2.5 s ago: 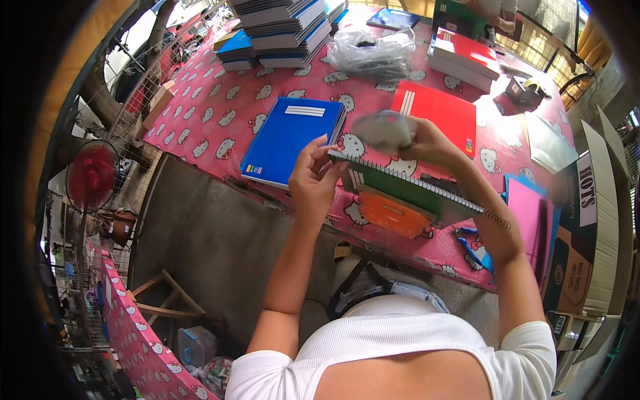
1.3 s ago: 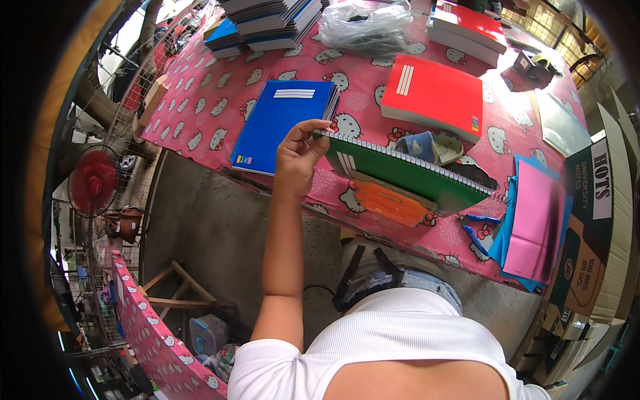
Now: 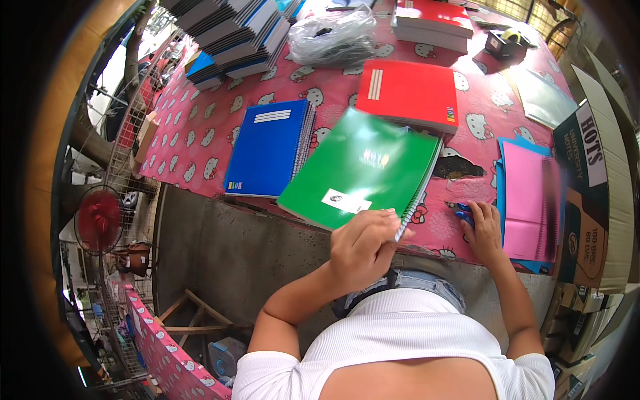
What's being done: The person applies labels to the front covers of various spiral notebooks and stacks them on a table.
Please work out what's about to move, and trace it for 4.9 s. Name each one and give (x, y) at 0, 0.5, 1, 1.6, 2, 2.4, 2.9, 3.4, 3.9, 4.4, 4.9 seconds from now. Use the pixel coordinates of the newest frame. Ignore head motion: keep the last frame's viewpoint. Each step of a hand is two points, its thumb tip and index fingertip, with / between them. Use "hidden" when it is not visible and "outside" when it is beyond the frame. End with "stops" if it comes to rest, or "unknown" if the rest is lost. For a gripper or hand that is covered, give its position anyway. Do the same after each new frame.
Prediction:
green spiral notebook: (362, 170) (380, 174) (292, 123) (272, 143) (266, 144) stops
red notebook: (408, 92) (408, 92) (408, 92) (408, 92) (405, 91) (421, 91) (414, 89) (416, 88) (403, 69) (421, 145) (385, 162)
blue-handled pliers: (462, 211) (434, 248) (455, 223) (458, 227) stops
orange wooden notebook holder: (384, 195) (384, 195) (384, 195) (384, 195) (384, 195) (390, 183) (392, 189) (390, 189) (398, 201) stops
black spiral coil: (420, 188) (422, 183) (248, 103) hidden hidden hidden hidden hidden hidden hidden hidden
left hand: (404, 235)/(394, 231) (395, 228)/(397, 223) (222, 150)/(218, 155) (222, 174)/(229, 168) (209, 162)/(202, 162) (405, 196)/(404, 164) (404, 192)/(410, 167) (406, 194)/(410, 168) (344, 126)/(355, 128) (341, 138)/(330, 108) (343, 173)/(313, 150)
right hand: (465, 225)/(472, 201) (433, 261)/(437, 234) (456, 227)/(462, 209) (316, 113)/(307, 89) (426, 85)/(442, 78) (457, 106)/(477, 101) (372, 117)/(360, 107) (371, 110)/(359, 108) (381, 108)/(361, 87) (467, 177)/(474, 157) (426, 193)/(436, 165)

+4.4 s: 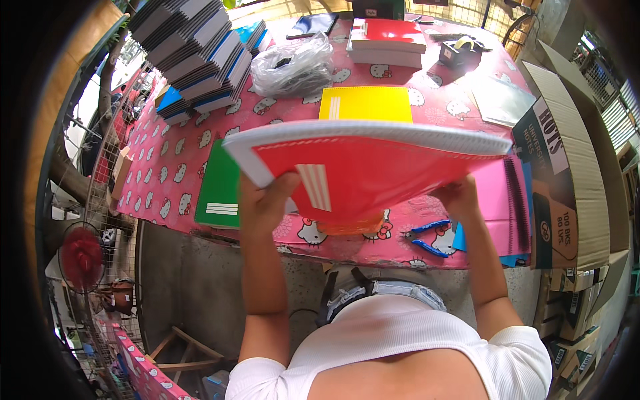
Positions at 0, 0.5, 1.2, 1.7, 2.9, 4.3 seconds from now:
red notebook: (365, 170) (339, 187) (324, 199) (313, 202) (310, 206) (309, 209)
blue slide sandal: (366, 161) (366, 161) (366, 161) (366, 161) (366, 161) (402, 164)
black spiral coil: hidden hidden (508, 168) (443, 202) (456, 212) (426, 191)
left hand: (291, 174)/(280, 146) (303, 202)/(273, 183) (386, 197)/(398, 169) (397, 201)/(394, 187) (388, 210)/(390, 196) (389, 204)/(371, 174)
right hand: (422, 189)/(427, 169) (387, 209)/(392, 181) (499, 176)/(511, 175) (428, 213)/(429, 190) (410, 207)/(410, 192) (418, 180)/(406, 160)

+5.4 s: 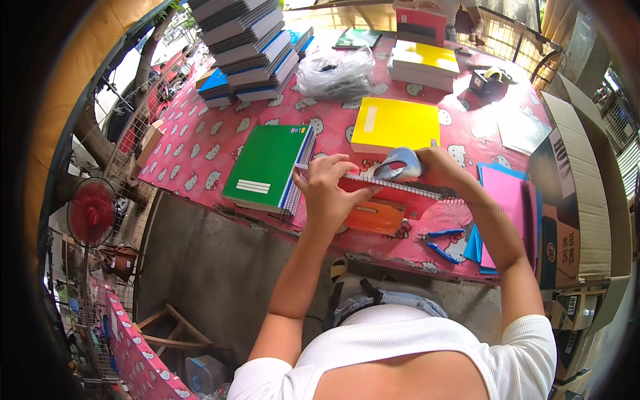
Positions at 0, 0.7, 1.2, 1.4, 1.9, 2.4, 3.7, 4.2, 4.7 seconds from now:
red notebook: (378, 195) (373, 192) (370, 189) (370, 185) (374, 182) (447, 171) (235, 114) (267, 165) (266, 161)
blue slide sandal: (400, 166) (367, 143) (354, 139) (368, 151) (398, 175) stops
blue-handled pliers: (439, 243) (439, 243) (439, 243) (439, 243) (436, 249) (437, 202) hidden hidden (445, 242)
black spiral coil: (425, 193) (404, 187) (391, 184) (380, 172) (377, 166) (436, 165) hidden (308, 182) (299, 169)
left hand: (374, 190)/(356, 176) (342, 180)/(316, 158) (310, 171)/(303, 160) (306, 174)/(301, 158) (312, 155)/(312, 153) (410, 177)/(405, 172) (186, 196)/(192, 191) (216, 192)/(229, 192) (364, 195)/(355, 170)
right hand: (409, 184)/(398, 160) (377, 165)/(369, 149) (363, 158)/(354, 147) (380, 169)/(385, 155) (436, 257)/(443, 236) (426, 229)/(441, 194) (285, 86)/(308, 73) (304, 126)/(310, 124) (361, 147)/(356, 144)

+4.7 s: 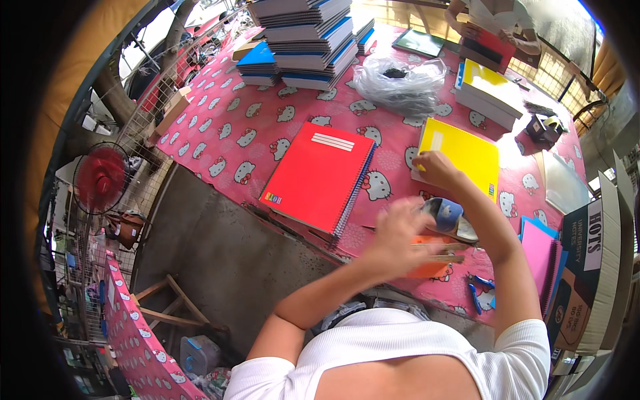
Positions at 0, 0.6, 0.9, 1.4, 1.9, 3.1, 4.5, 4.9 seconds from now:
yellow notebook: (460, 157) (471, 159) (453, 189) (460, 229) (451, 234) (426, 244) stops
black spiral coil: hidden hidden hidden hidden hidden (540, 263) (516, 274) (516, 277)
left hand: (429, 241)/(428, 214) (451, 236)/(441, 204) (419, 170)/(418, 163) (409, 220)/(400, 193) (405, 221)/(385, 180) (482, 258)/(481, 247) (484, 265)/(483, 253) (480, 262)/(480, 254)
right hand: (420, 171)/(415, 165) (438, 152)/(426, 139) (442, 246)/(435, 214) (480, 250)/(486, 240) (464, 251)/(466, 241) (530, 267)/(537, 244) (501, 268)/(505, 263) (501, 272)/(508, 259)

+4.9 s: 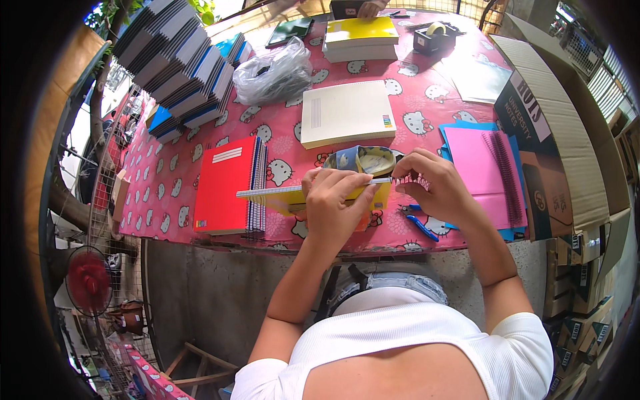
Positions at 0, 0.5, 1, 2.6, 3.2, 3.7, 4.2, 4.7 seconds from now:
yellow notebook: (296, 197) (298, 197) (296, 203) (329, 195) (334, 192) (328, 194) (324, 194) (324, 188)
blue slide sandal: (362, 161) (362, 161) (362, 161) (382, 146) (344, 128) (310, 156) (299, 158) (340, 163)
black spiral coil: (425, 182) (435, 177) (446, 186) (399, 181) (376, 172) (355, 177) (318, 184) (318, 171)
left hand: (372, 187)/(367, 179) (372, 191)/(369, 182) (373, 206)/(372, 192) (327, 192)/(302, 181) (298, 191)/(274, 181) (284, 191)/(261, 179) (260, 194)/(247, 180) (254, 182)/(255, 178)
right hand: (402, 185)/(400, 168) (400, 185)/(398, 174) (391, 198)/(388, 188) (387, 168)/(366, 146) (350, 169)/(330, 147) (333, 166)/(312, 150) (328, 157)/(316, 142) (413, 232)/(418, 203)

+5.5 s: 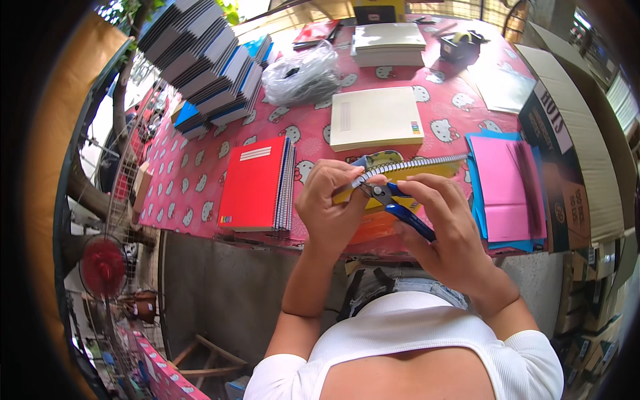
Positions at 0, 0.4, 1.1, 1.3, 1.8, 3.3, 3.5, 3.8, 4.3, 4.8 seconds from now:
yellow notebook: (405, 174) (417, 183) (243, 175) stops
cream white notebook: (376, 117) (376, 117) (376, 117) (372, 118) (379, 116) (370, 139) (381, 149) (354, 175) (348, 181) (352, 234)
blue-handled pliers: (398, 203) (419, 227) (432, 213) stops
orange wooden notebook holder: (375, 226) (375, 226) (375, 226) (375, 226) (372, 215) (351, 217) stops
black spiral coil: (405, 164) (420, 171) (222, 183) stops
left hand: (368, 177)/(353, 176) (391, 189)/(379, 192) (212, 212)/(213, 215) (212, 216)/(209, 216) (367, 219)/(375, 190) (338, 144)/(326, 124) (313, 156)/(294, 124) (286, 180)/(269, 155) (288, 183)/(272, 164) (293, 237)/(270, 216)
right hand: (406, 228)/(409, 188) (426, 220)/(406, 214) (424, 126)/(432, 129) (410, 119)/(423, 124) (417, 116)/(427, 113) (407, 172)/(407, 139) (435, 181)/(437, 164) (406, 206)/(407, 193) (405, 207)/(405, 196) (422, 235)/(425, 221)

